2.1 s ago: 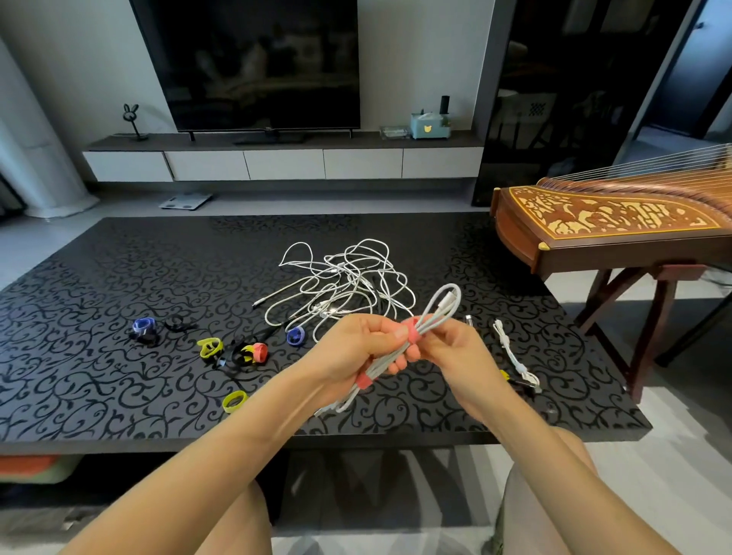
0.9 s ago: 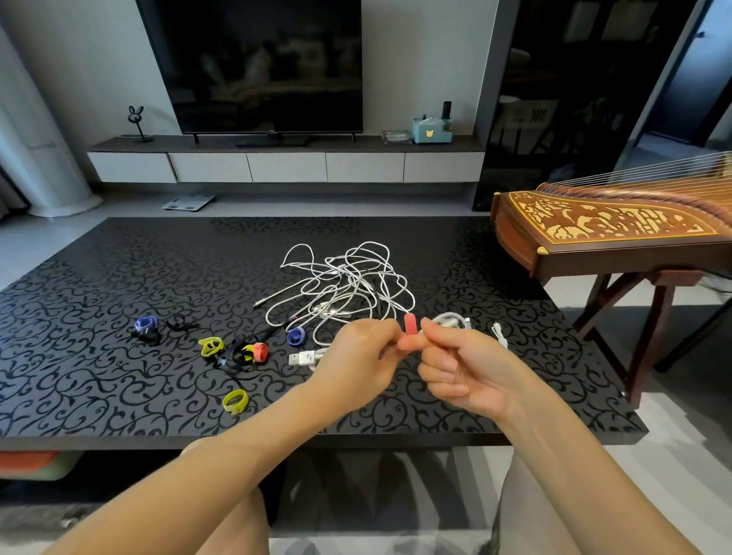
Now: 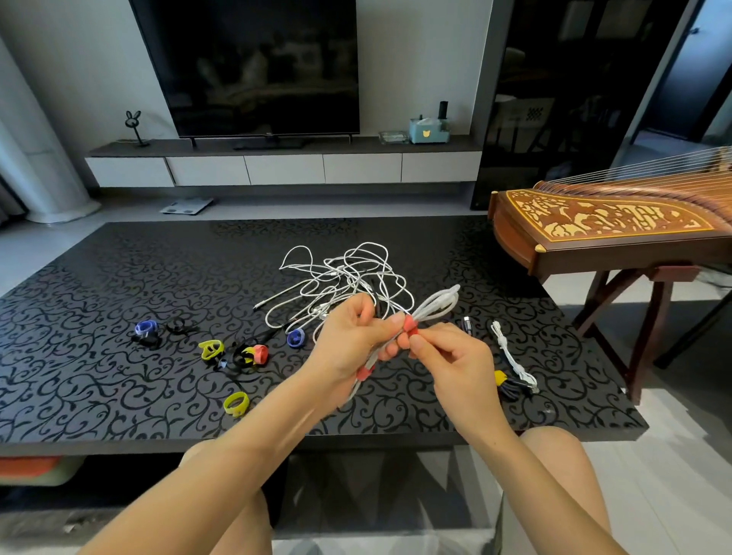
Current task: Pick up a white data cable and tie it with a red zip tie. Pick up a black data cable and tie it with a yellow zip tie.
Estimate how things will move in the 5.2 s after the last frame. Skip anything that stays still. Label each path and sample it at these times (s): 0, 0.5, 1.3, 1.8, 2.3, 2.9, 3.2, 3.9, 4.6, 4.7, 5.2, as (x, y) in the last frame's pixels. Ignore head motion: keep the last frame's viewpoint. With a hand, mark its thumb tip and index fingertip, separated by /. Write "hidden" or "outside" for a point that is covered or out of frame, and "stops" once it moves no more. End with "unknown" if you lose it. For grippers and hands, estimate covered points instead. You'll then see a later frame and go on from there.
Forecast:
folded white data cable: (391, 341) (409, 351) (460, 338) (472, 342) stops
red cable tie: (409, 326) (418, 331) (455, 336) (470, 338) stops
flat black data cable: hidden hidden hidden hidden (349, 186) outside outside (424, 12) (423, 71) (398, 97) (366, 179)
left hand: (400, 322)/(365, 321) (393, 351)/(395, 356) (345, 356)/(347, 354) (335, 353)/(340, 351) (342, 278)/(335, 258) (352, 148)/(344, 139) (351, 178)/(361, 189) (352, 205)/(369, 224) (371, 234)/(374, 234) (364, 214)/(354, 229) (310, 229)/(303, 248)
right hand: (409, 336)/(394, 340) (414, 327)/(408, 356) (450, 342)/(463, 327) (409, 348)/(399, 326) (362, 189)/(357, 188) outside outside (424, 28)/(412, 24) (424, 91)/(411, 87) (413, 112)/(401, 112) (460, 186)/(449, 182)

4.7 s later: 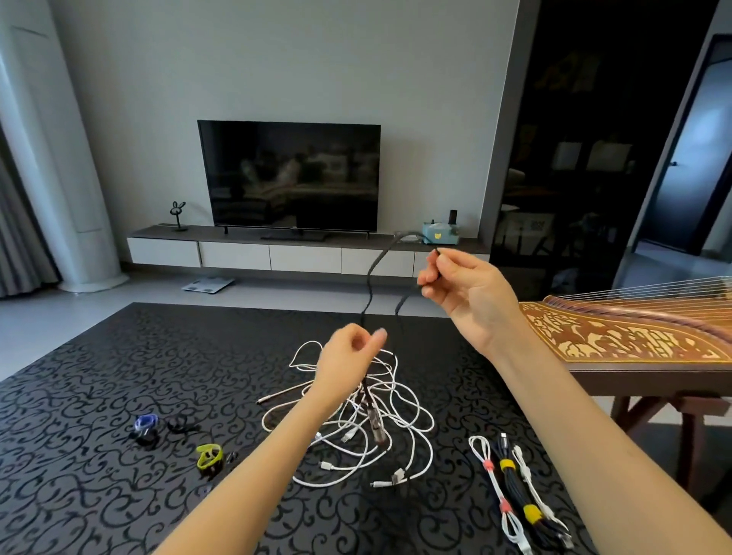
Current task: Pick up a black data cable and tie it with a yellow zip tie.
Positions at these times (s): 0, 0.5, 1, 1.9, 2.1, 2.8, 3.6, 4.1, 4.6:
flat black data cable: (421, 240) (388, 304) (372, 336) (375, 379) (376, 381) (365, 355) (306, 345) (318, 371) (340, 384)
left hand: (383, 333)/(372, 346) (331, 344)/(323, 365) (362, 330)/(361, 351) (376, 331)/(407, 349) (382, 333)/(401, 363) (347, 291)/(364, 312) (268, 271)/(284, 291) (348, 292)/(349, 336) (379, 337)/(371, 369)
right hand: (434, 258)/(424, 259) (476, 317)/(466, 314) (380, 334)/(363, 360) (379, 341)/(387, 358) (381, 339)/(397, 342) (391, 372)/(337, 403) (390, 421)/(394, 434) (373, 349)/(375, 369) (375, 310)/(382, 347)

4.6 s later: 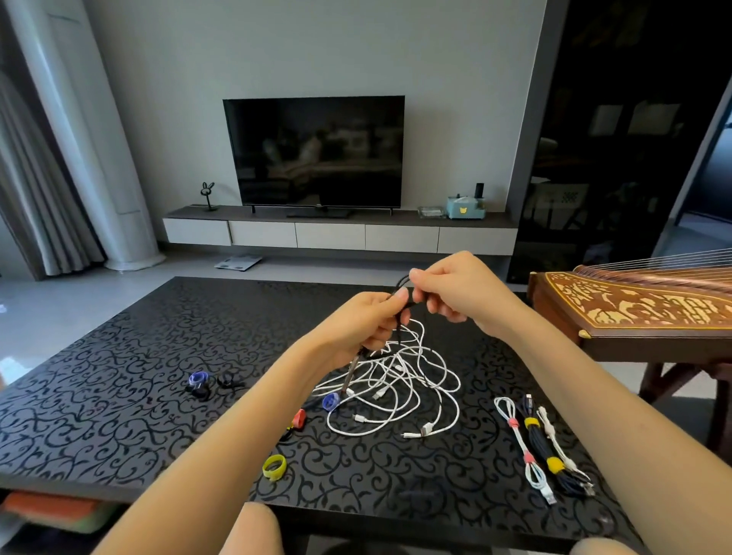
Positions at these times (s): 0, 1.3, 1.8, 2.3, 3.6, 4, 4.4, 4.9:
flat black data cable: (377, 334) (397, 322) (393, 326) (357, 319) (373, 341) (372, 343) (383, 344) (387, 346)
left hand: (412, 292)/(405, 321) (411, 302)/(415, 318) (399, 292)/(405, 309) (334, 263)/(343, 273) (394, 317)/(389, 325) (389, 306)/(386, 325) (406, 299)/(409, 328) (409, 295)/(411, 325)
right hand: (408, 268)/(415, 301) (429, 285)/(428, 296) (418, 274)/(416, 283) (368, 364)/(355, 387) (395, 282)/(406, 289) (399, 271)/(416, 289) (402, 276)/(404, 300) (404, 269)/(402, 294)

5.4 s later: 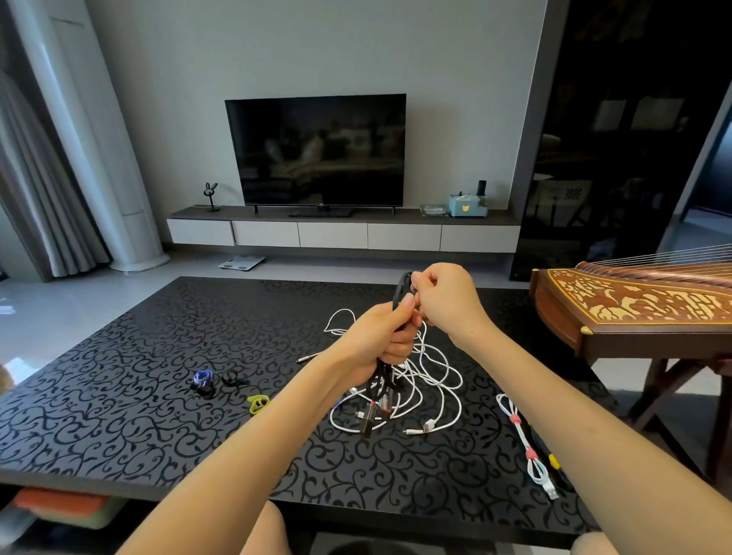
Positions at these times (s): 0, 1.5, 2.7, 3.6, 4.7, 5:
flat black data cable: (387, 349) (209, 438) (368, 422) (402, 400) (410, 389) (408, 397)
yellow cable tie: hidden (272, 456) (405, 408) (425, 402) (439, 372) (439, 374)
left hand: (412, 291)/(418, 323) (221, 373)/(231, 397) (405, 396)/(384, 408) (409, 367)/(414, 383) (425, 366)/(416, 395) (428, 375)/(414, 395)
right hand: (415, 270)/(421, 299) (275, 459)/(284, 454) (393, 418)/(401, 431) (416, 391)/(424, 400) (443, 356)/(433, 351) (441, 357)/(433, 350)

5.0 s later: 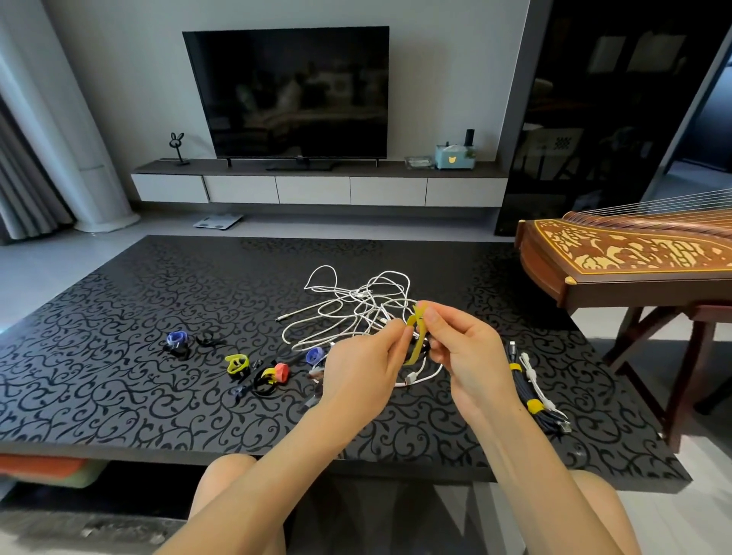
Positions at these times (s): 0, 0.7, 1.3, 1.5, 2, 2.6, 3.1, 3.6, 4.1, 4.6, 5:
flat black data cable: (387, 352) (377, 355) (396, 384) (396, 376) (373, 369) (381, 367) (381, 402) (404, 424) (413, 406) (421, 375) (435, 400)
yellow cable tie: (419, 327) (412, 340) (410, 367) (406, 363) (404, 346) (417, 368) (421, 371) (435, 386) (444, 380) (439, 364) (444, 359)
left hand: (407, 329)/(393, 350) (400, 337)/(404, 333) (402, 371)/(390, 388) (390, 383)/(385, 398) (390, 346)/(387, 354) (373, 360)/(383, 352) (401, 371)/(419, 399) (431, 410)/(433, 426) (432, 380)/(436, 405) (430, 374)/(427, 387) (445, 375)/(461, 384)
right hand: (422, 310)/(414, 302) (423, 322)/(402, 318) (415, 344)/(408, 344) (409, 336)/(407, 342) (438, 369)/(430, 367) (403, 365)/(404, 378) (416, 373)/(402, 373) (438, 397)/(430, 402) (456, 398)/(452, 400) (443, 366)/(443, 390) (456, 356)/(442, 367)

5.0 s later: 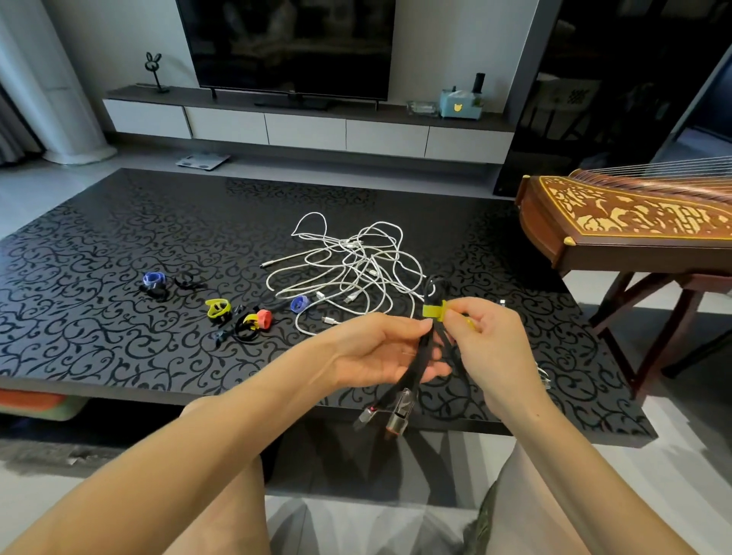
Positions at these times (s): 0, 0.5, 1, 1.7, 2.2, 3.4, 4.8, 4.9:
flat black data cable: (422, 352) (418, 349) (407, 358) (402, 328) (411, 304) (428, 392) (395, 346) (394, 346)
yellow cable tie: (435, 311) (444, 310) (440, 315) (442, 314) (445, 296) (453, 356) (428, 339) (423, 331)
left hand: (435, 328)/(451, 337) (443, 321)/(436, 334) (422, 316)/(426, 326) (421, 312)/(435, 302) (409, 311)/(429, 300) (457, 386)/(434, 405) (431, 357)/(410, 359) (429, 354)/(404, 364)
right hand: (447, 309)/(432, 320) (456, 313)/(441, 325) (448, 320)/(449, 344) (448, 323)/(445, 342) (449, 303)/(443, 312) (447, 342)/(445, 299) (413, 319)/(420, 336) (414, 309)/(416, 321)

